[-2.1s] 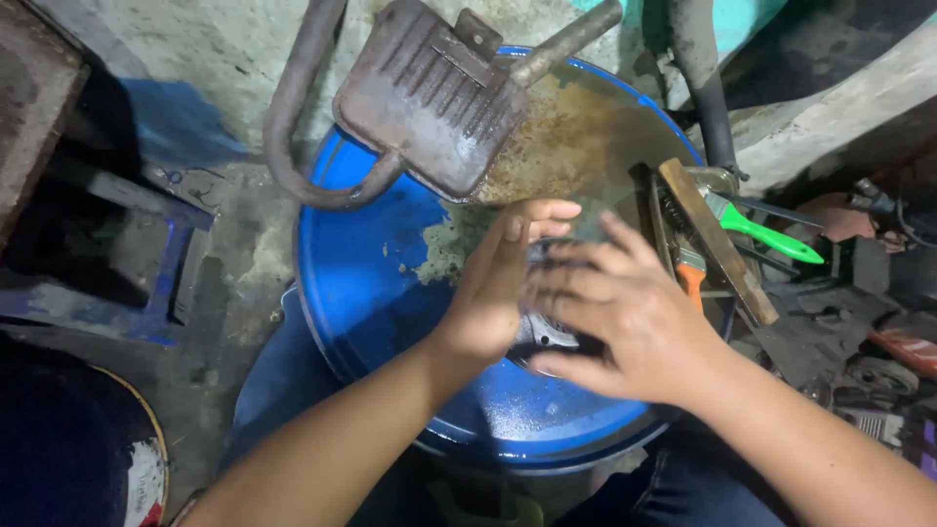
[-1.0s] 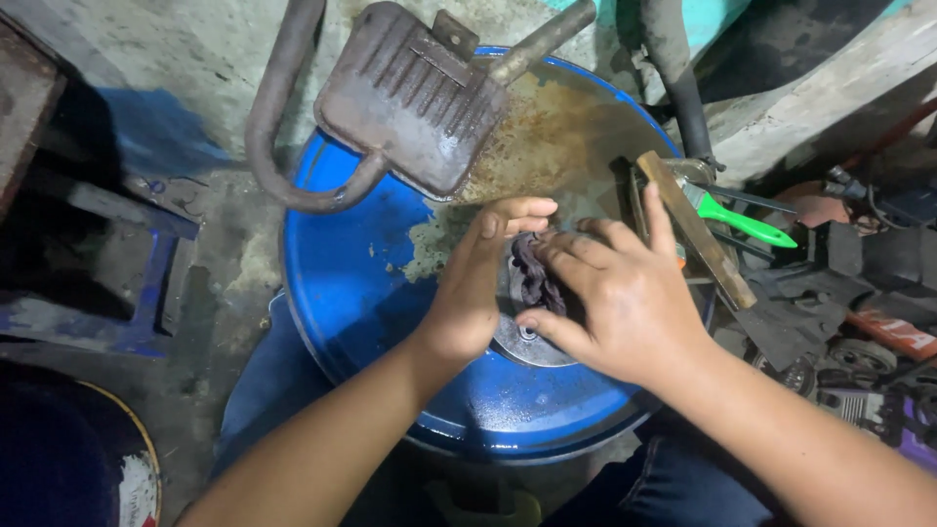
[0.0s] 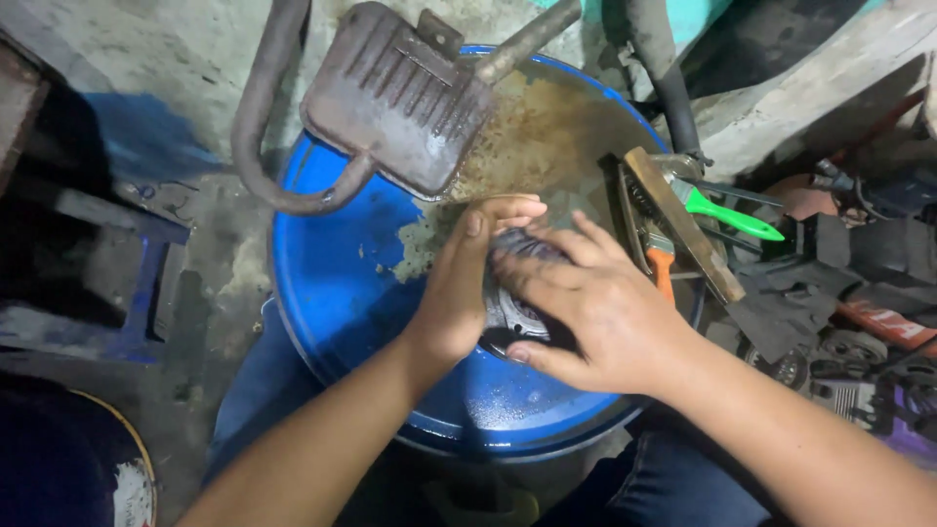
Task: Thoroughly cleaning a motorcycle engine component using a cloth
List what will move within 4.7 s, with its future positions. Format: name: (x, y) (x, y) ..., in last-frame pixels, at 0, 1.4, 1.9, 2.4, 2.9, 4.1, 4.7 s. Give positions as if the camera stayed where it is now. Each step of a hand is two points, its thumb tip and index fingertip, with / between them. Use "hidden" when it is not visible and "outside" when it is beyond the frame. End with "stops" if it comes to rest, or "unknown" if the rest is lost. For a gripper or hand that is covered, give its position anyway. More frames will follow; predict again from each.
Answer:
dark purple cloth rag: (530, 263) (535, 273) (535, 302) (524, 290) (518, 285) (564, 298) (554, 271)
right hand: (510, 354)/(499, 272) (524, 321)/(523, 254) (506, 357)/(498, 281) (512, 382)/(489, 311) (505, 384)/(494, 316) (603, 284)/(588, 270) (580, 238)/(578, 223)

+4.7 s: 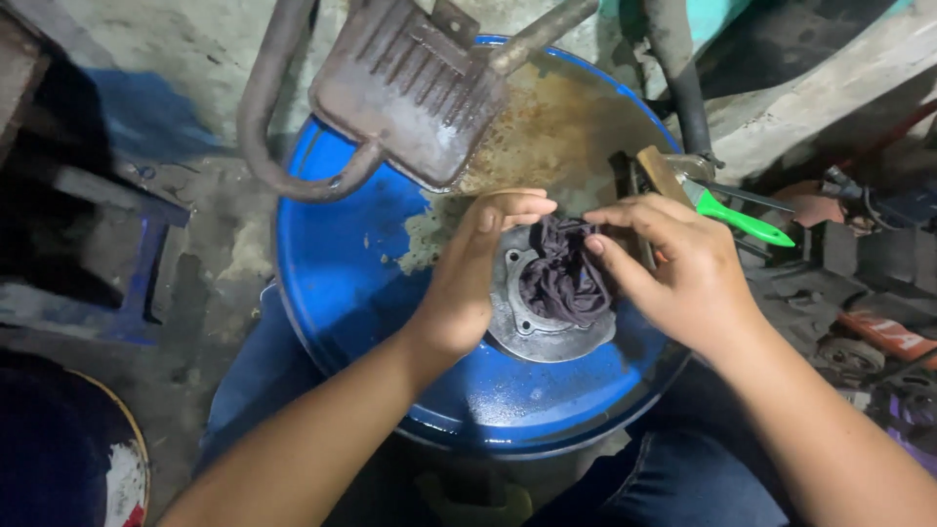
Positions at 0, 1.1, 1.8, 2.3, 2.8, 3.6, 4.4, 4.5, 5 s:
dark purple cloth rag: (565, 272) (531, 263) (522, 258) (537, 268) (551, 278) (546, 288) (528, 276) (522, 282) (536, 280)
left hand: (487, 213)/(545, 210) (456, 212)/(544, 204) (464, 203)/(539, 203) (457, 207)/(542, 202) (459, 206)/(543, 203) (461, 202)/(539, 202) (507, 207)/(508, 249) (500, 200)/(518, 226) (494, 196)/(501, 189)
right hand: (593, 240)/(591, 224) (532, 277)/(534, 247) (501, 279)/(520, 265) (497, 345)/(485, 332) (528, 305)/(544, 242) (505, 322)/(537, 253) (516, 367)/(506, 299) (519, 373)/(507, 313) (503, 329)/(516, 247)

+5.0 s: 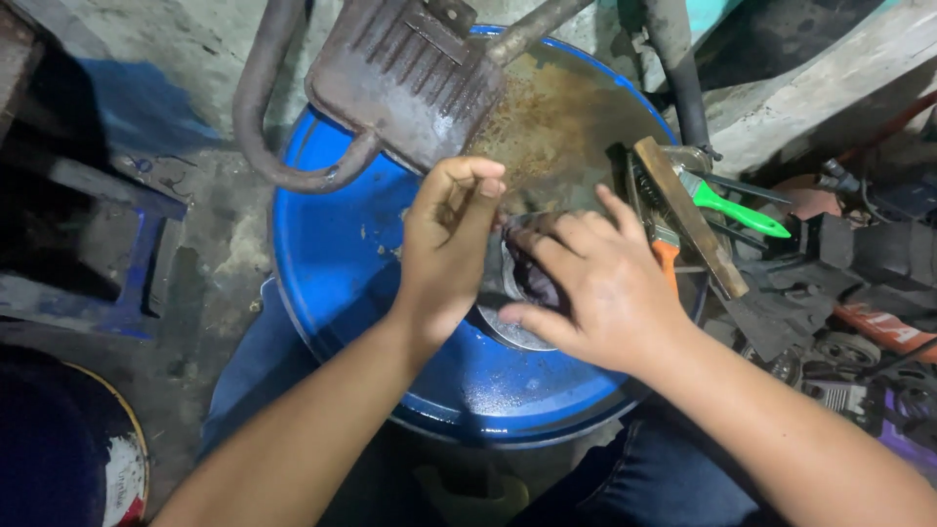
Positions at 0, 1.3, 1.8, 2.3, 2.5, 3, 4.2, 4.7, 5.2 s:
dark purple cloth rag: (534, 266) (508, 276) (511, 280) (539, 290) (532, 285) (516, 272) (533, 273) (530, 276) (526, 264)
left hand: (493, 181)/(500, 175) (522, 190)/(511, 186) (497, 177)/(501, 162) (522, 199)/(515, 174) (528, 204)/(519, 176) (497, 188)/(508, 156) (507, 193)/(508, 156) (499, 187)/(516, 173) (484, 177)/(507, 172)
right hand: (501, 315)/(514, 234) (512, 394)/(490, 305) (511, 398)/(492, 307) (513, 362)/(501, 271) (502, 379)/(501, 279) (515, 408)/(485, 303) (516, 384)/(490, 298) (503, 329)/(510, 229) (498, 373)/(494, 299)

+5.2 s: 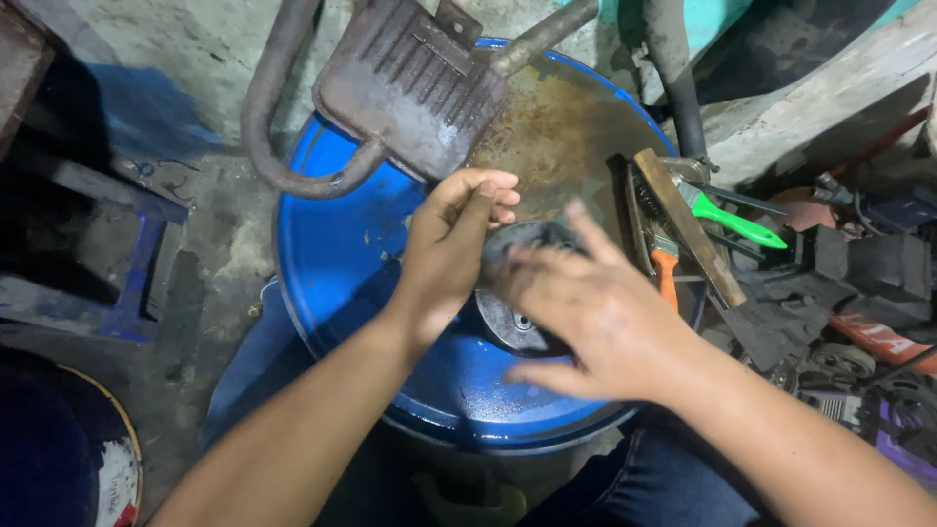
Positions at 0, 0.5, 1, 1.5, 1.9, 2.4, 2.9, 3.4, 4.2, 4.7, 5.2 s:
dark purple cloth rag: (530, 271) (523, 281) (533, 280) (537, 277) (542, 280) (539, 277) (534, 284) (538, 288) (559, 279) (565, 271) (582, 261)
left hand: (490, 185)/(512, 180) (480, 183)/(514, 184) stops
right hand: (502, 377)/(498, 304) (525, 422)/(485, 272) (512, 363)/(510, 236) (555, 424)/(501, 288) (568, 421)/(512, 294) (579, 414)/(520, 292) (596, 417)/(519, 290) (577, 405)/(515, 279) (599, 290)/(569, 179) (588, 317)/(574, 236) (640, 232)/(638, 222)

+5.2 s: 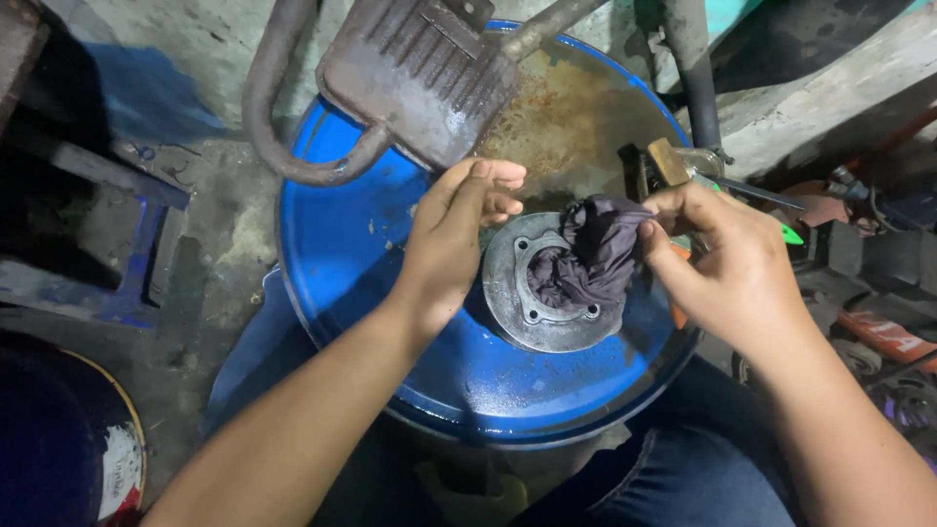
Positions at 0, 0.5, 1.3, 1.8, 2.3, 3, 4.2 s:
dark purple cloth rag: (591, 253) (583, 275) (556, 299) (554, 300) (548, 302) (544, 300) (552, 301)
left hand: (482, 168)/(519, 173) (487, 167)/(520, 170) (496, 168)/(524, 172) (498, 170)/(525, 170) (499, 172)/(527, 175) (505, 178)/(530, 181) (504, 181)/(529, 181)
right hand: (653, 225)/(651, 215) (631, 279)/(648, 267) (613, 368)/(577, 352) (620, 384)/(595, 348) (608, 400)/(585, 363) (596, 413)/(602, 387) (605, 432)/(598, 358)

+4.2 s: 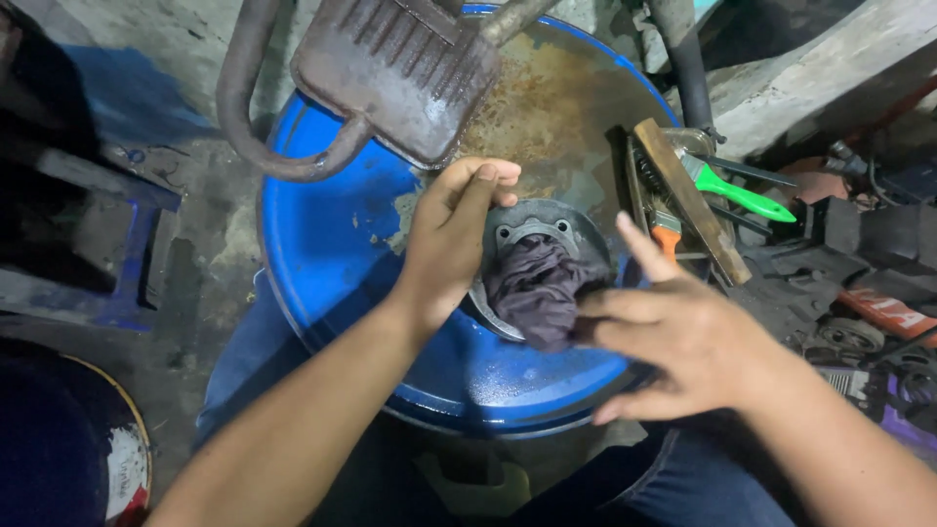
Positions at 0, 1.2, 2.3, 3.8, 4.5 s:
dark purple cloth rag: (539, 291) (536, 267) (549, 267) (538, 250) (557, 276)
left hand: (487, 170)/(514, 170) (429, 160)/(499, 154) (424, 156)/(507, 162) stops
right hand: (594, 422)/(587, 348) (561, 338)/(511, 205) (525, 301)/(577, 194) (514, 347)/(509, 212) (593, 473)/(531, 343)

